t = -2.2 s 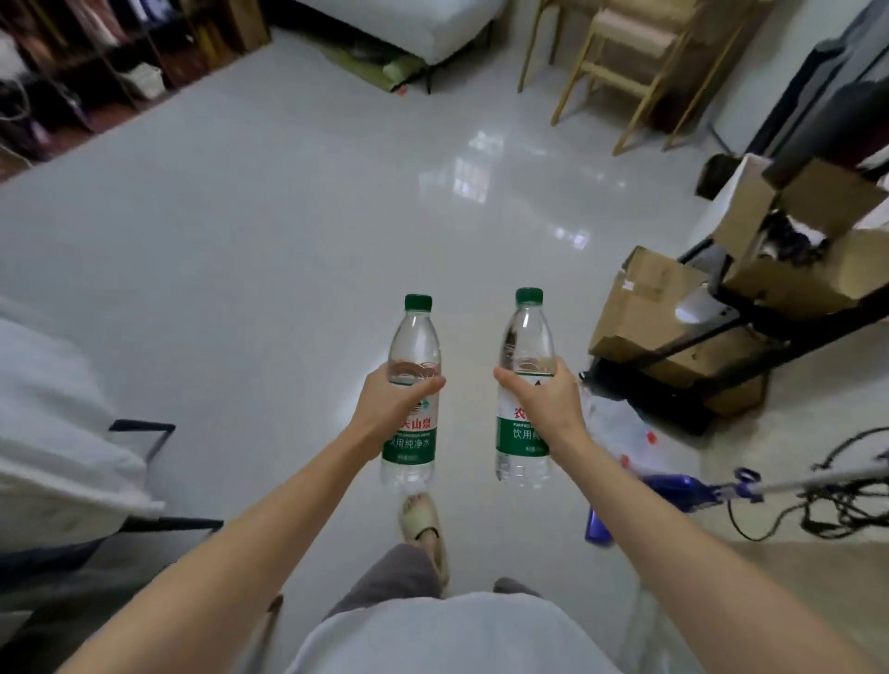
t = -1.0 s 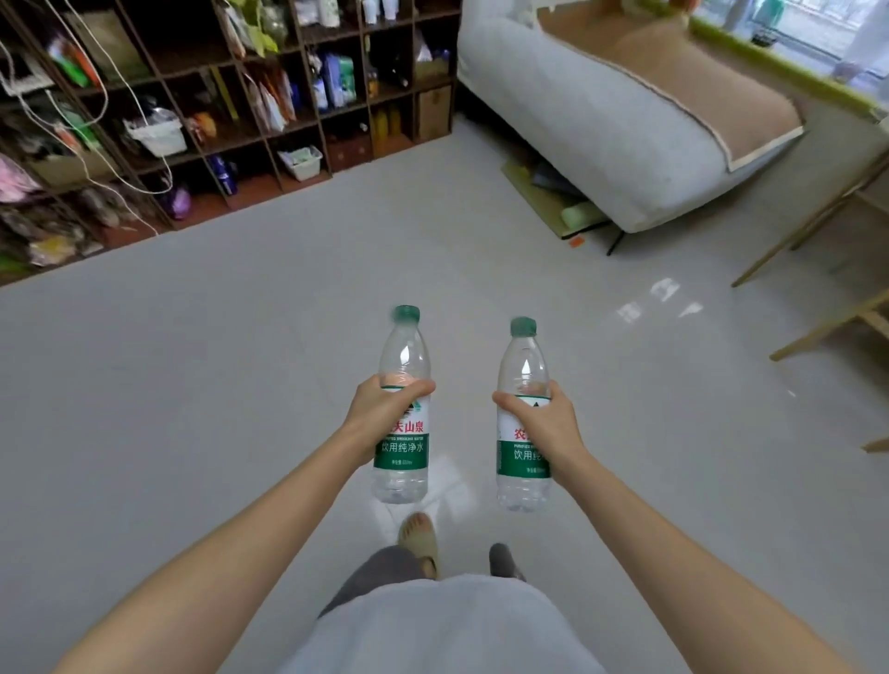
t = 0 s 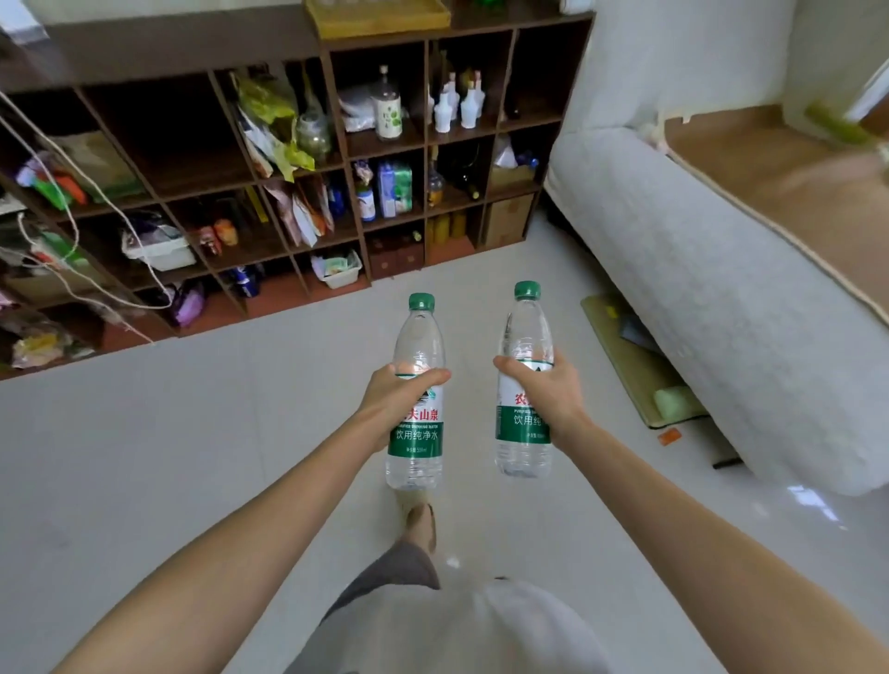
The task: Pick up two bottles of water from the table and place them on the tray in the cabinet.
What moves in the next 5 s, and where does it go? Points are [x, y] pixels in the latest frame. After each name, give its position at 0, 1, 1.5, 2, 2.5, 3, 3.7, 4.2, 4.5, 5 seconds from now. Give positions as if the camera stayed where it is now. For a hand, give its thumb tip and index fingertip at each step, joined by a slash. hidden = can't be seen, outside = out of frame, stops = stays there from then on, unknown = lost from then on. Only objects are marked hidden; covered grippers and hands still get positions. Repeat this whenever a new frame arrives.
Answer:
green-capped water bottle: [417, 392] [379, 64] outside [319, 27] [321, 35] [319, 30] [325, 27] stops
green-capped water bottle: [525, 379] [463, 83] [395, 12] [373, 49] [376, 56] [362, 56] [369, 51] [368, 47] [357, 49] [357, 49]
left hand: [448, 375]/[433, 373] outside outside outside outside outside outside outside outside [285, 95]/[264, 103]
right hand: [494, 362]/[517, 354] outside outside outside outside outside outside outside outside [305, 81]/[294, 82]

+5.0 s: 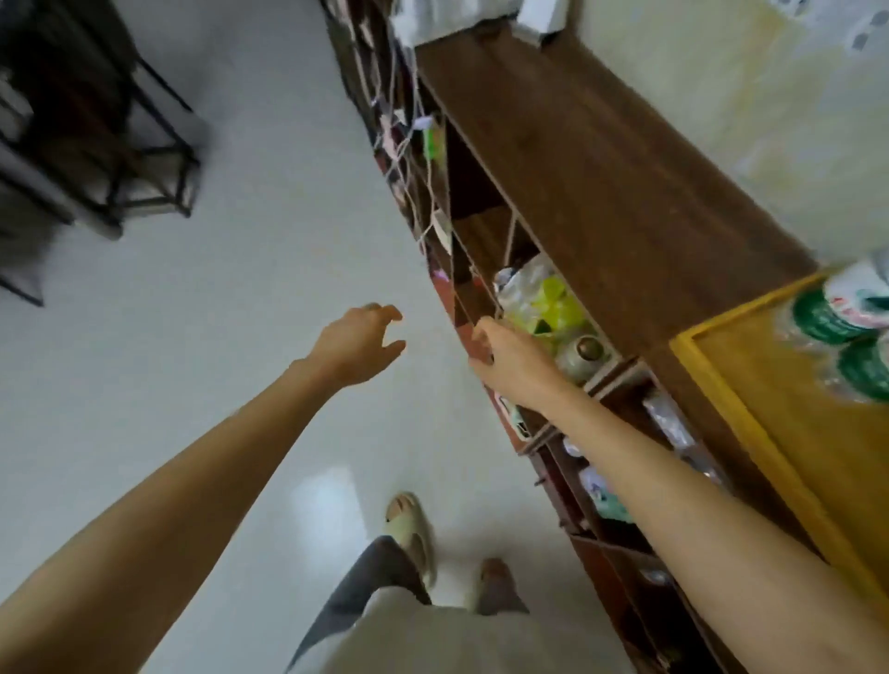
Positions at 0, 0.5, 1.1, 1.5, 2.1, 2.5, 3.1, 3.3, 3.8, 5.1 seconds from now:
left hand: [404, 340]/[399, 313] [6, 335]/[5, 322] outside outside outside outside outside outside outside outside
right hand: [471, 355]/[476, 337] [133, 294]/[136, 278] [23, 124]/[28, 117] [13, 26]/[20, 21] outside outside outside outside outside outside

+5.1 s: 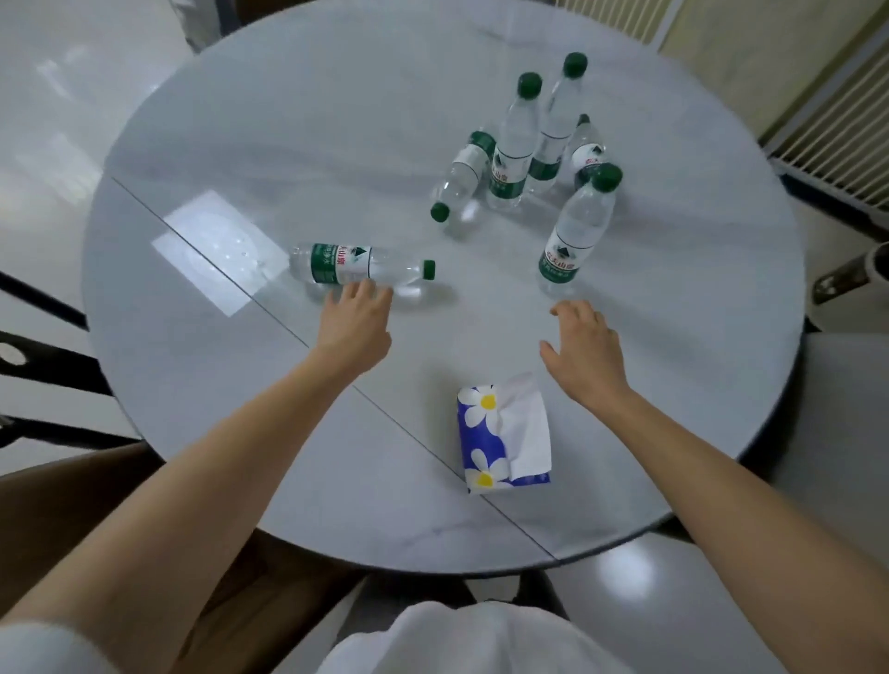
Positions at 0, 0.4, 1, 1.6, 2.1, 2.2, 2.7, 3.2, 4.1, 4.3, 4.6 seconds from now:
green-capped water bottle: [361, 265] [359, 263] [413, 297] [411, 380] [163, 642] outside outside outside outside outside outside
green-capped water bottle: [576, 232] [576, 232] [574, 225] [532, 285] [303, 477] [204, 588] outside outside outside outside outside
left hand: [379, 332]/[380, 297] [367, 288]/[376, 244] [442, 305]/[414, 280] [439, 349]/[394, 348] [189, 586]/[142, 586] outside outside outside outside outside outside
right hand: [545, 337]/[555, 310] [540, 311]/[555, 293] [554, 219]/[589, 212] [532, 229]/[521, 248] [242, 442]/[259, 454] [104, 571]/[149, 558] outside outside outside outside outside

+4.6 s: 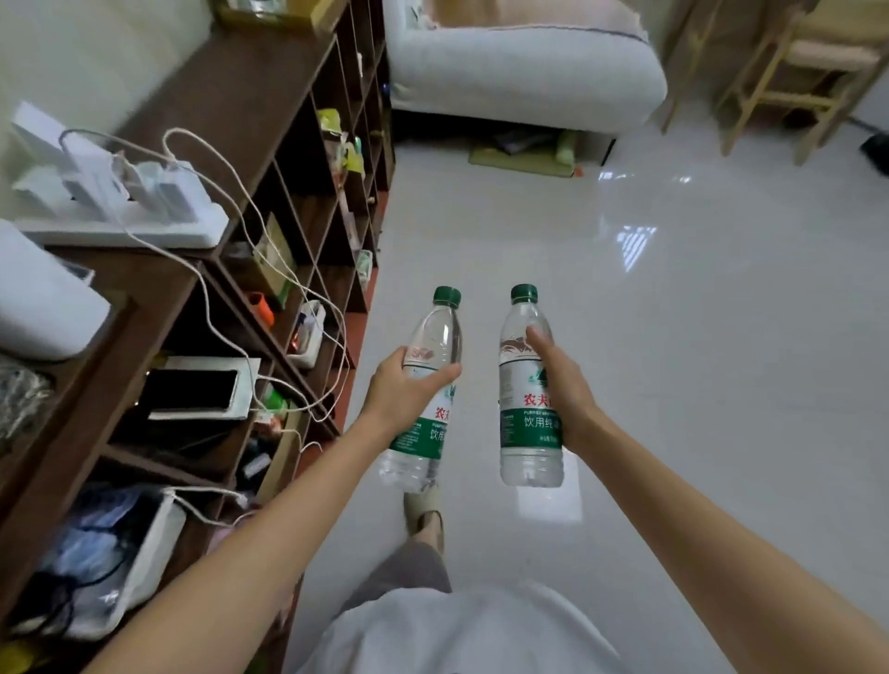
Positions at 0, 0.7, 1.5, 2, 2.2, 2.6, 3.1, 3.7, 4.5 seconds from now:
green-capped water bottle: [424, 391] [441, 89] outside outside outside outside outside outside outside
green-capped water bottle: [529, 386] [507, 79] outside outside outside outside outside outside outside
left hand: [456, 366]/[438, 359] [458, 57]/[453, 69] outside outside outside outside outside outside outside
right hand: [522, 330]/[508, 349] [501, 62]/[494, 78] outside outside outside outside outside outside outside

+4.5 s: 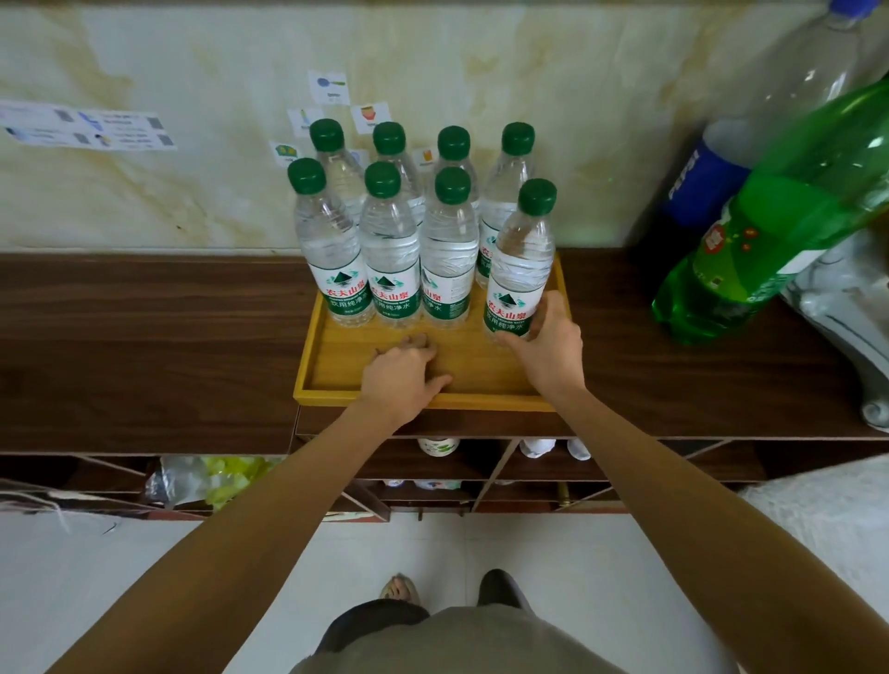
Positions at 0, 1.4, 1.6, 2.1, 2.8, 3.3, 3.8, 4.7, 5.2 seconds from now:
green-capped water bottle: [520, 261] [465, 335] hidden hidden hidden hidden hidden hidden hidden
left hand: [450, 373]/[435, 342] [76, 638]/[76, 612] outside outside unknown
right hand: [495, 334]/[529, 303] [170, 541]/[154, 503] outside outside outside outside outside unknown

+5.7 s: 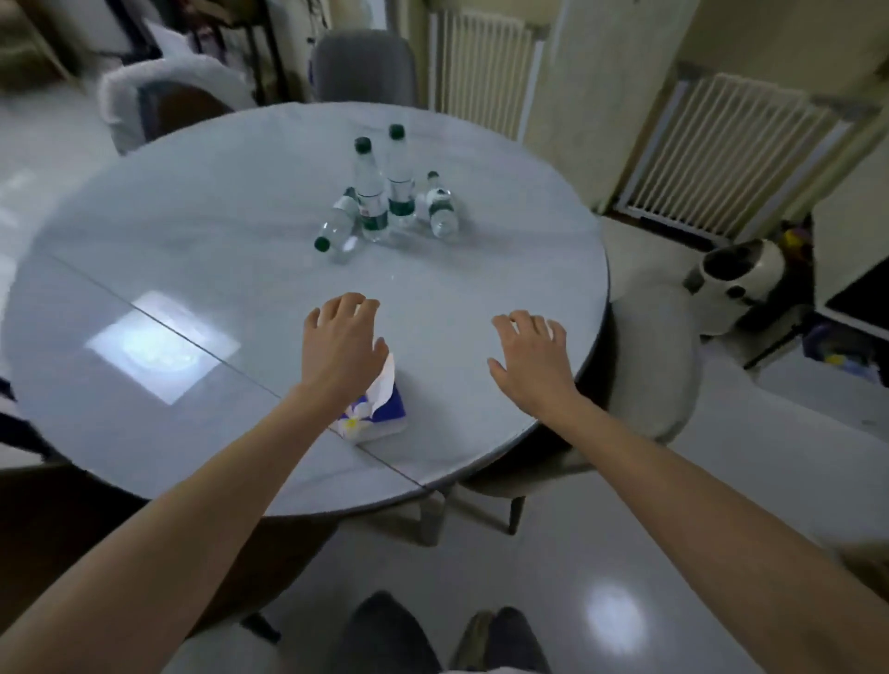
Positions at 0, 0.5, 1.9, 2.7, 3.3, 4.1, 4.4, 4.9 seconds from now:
green-capped water bottle: [371, 190] [371, 190] [356, 177] outside hidden hidden outside outside
green-capped water bottle: [400, 177] [400, 177] [388, 166] outside outside outside outside outside
left hand: [380, 337]/[372, 304] [354, 238]/[334, 203] [350, 163]/[347, 156] outside unknown
right hand: [489, 356]/[495, 319] [429, 213]/[442, 184] [387, 131]/[376, 161] outside unknown

